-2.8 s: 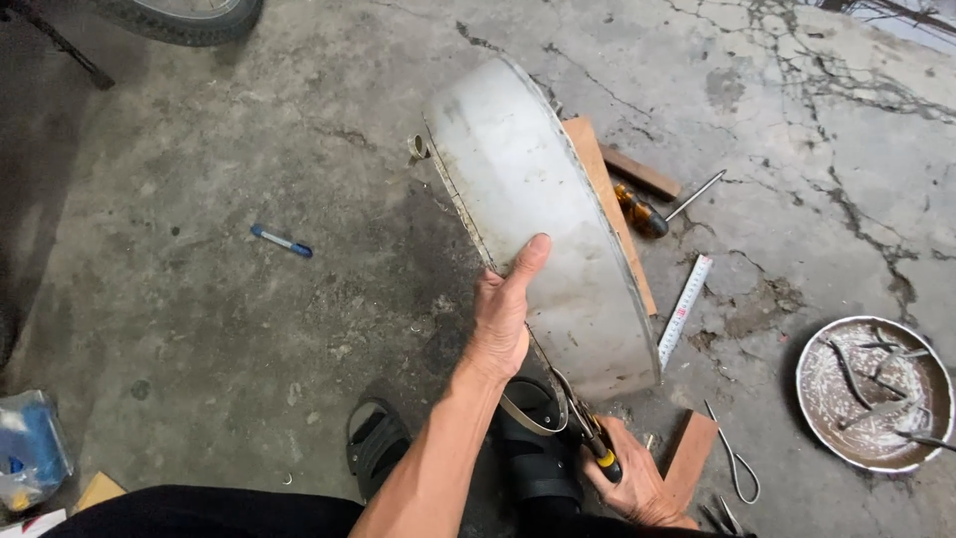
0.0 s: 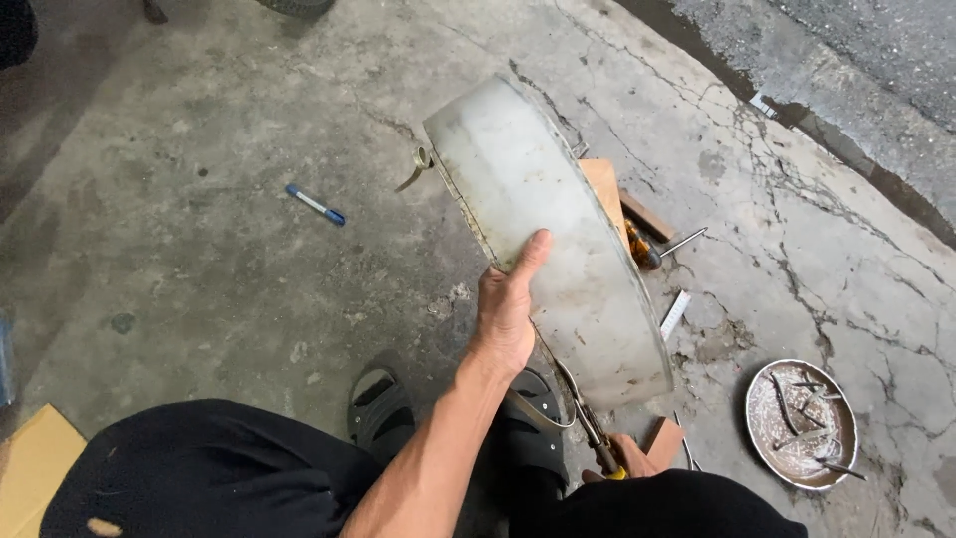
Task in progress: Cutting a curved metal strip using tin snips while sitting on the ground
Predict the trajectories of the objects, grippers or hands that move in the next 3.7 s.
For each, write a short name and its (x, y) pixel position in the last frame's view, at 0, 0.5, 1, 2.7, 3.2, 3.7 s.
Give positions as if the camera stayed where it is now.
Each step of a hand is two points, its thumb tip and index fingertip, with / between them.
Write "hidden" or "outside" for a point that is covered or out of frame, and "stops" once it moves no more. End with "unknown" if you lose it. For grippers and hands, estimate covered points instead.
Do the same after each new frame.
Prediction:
left hand: (543, 247)/(540, 249) (552, 244)/(546, 243) (551, 252)/(557, 269) (554, 246)/(553, 261) (535, 232)/(544, 241) (506, 233)/(523, 229)

